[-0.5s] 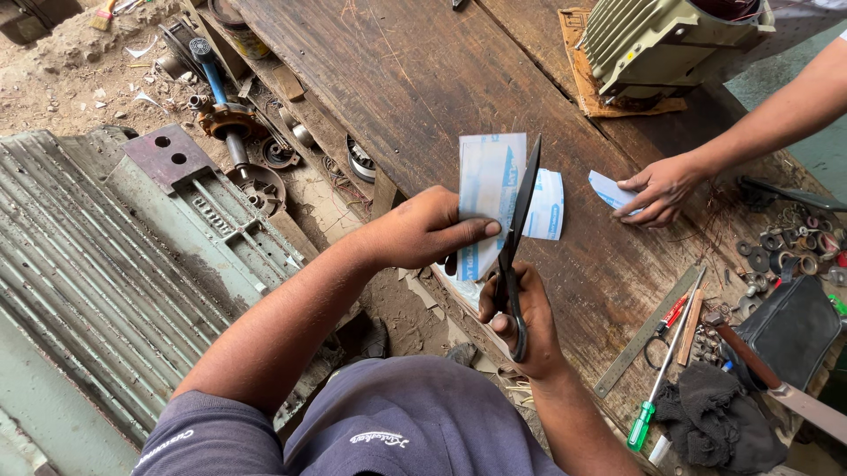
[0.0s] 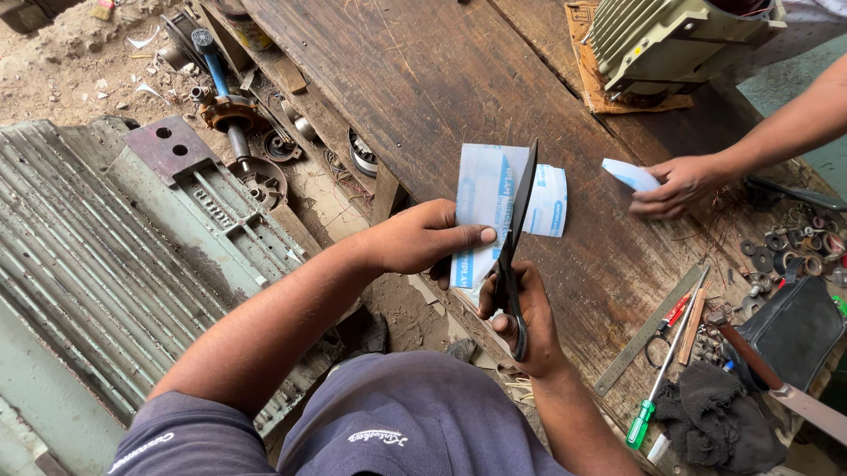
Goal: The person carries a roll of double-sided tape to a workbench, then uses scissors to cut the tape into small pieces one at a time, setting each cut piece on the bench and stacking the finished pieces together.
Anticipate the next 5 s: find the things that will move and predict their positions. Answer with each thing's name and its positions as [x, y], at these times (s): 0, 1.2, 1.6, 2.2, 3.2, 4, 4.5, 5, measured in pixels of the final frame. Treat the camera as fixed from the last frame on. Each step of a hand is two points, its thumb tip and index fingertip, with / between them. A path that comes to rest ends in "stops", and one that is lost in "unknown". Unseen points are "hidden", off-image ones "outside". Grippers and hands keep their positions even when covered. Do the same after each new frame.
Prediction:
black metal scissors: [508, 251] [492, 259] [488, 259] [480, 256] [476, 271] [469, 272] [465, 276] [466, 282]
long white and blue tape strip: [486, 216] [464, 243] [456, 248] [442, 245] [413, 265] [403, 268] [391, 271] [388, 273]
left hand: [488, 233]/[479, 260] [470, 262]/[447, 290] [460, 267]/[437, 290] [445, 268]/[413, 291] [413, 291]/[368, 311] [399, 292]/[357, 305] [387, 293]/[336, 301] [384, 296]/[331, 304]
right hand: [498, 322]/[497, 279] [481, 327]/[481, 290] [482, 331]/[479, 291] [475, 326]/[475, 288] [497, 355]/[469, 308] [486, 359]/[469, 308] [489, 363]/[467, 313] [495, 371]/[466, 318]

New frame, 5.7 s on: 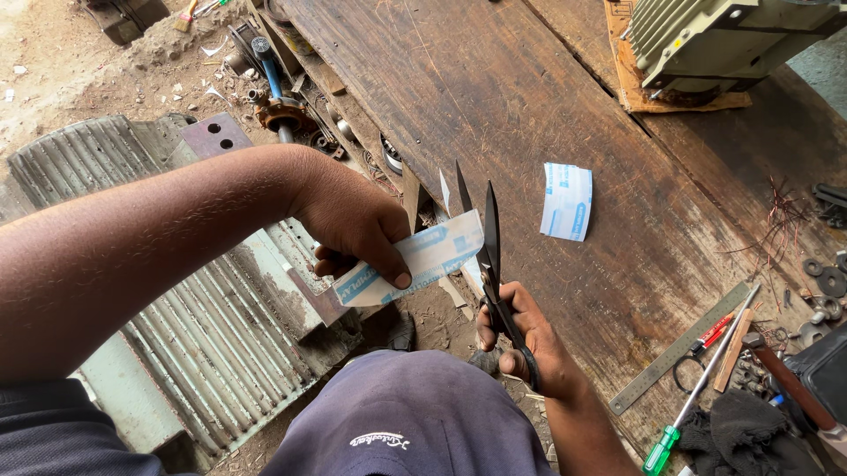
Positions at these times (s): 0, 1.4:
right hand: [509, 365]/[487, 312] [492, 357]/[493, 317]

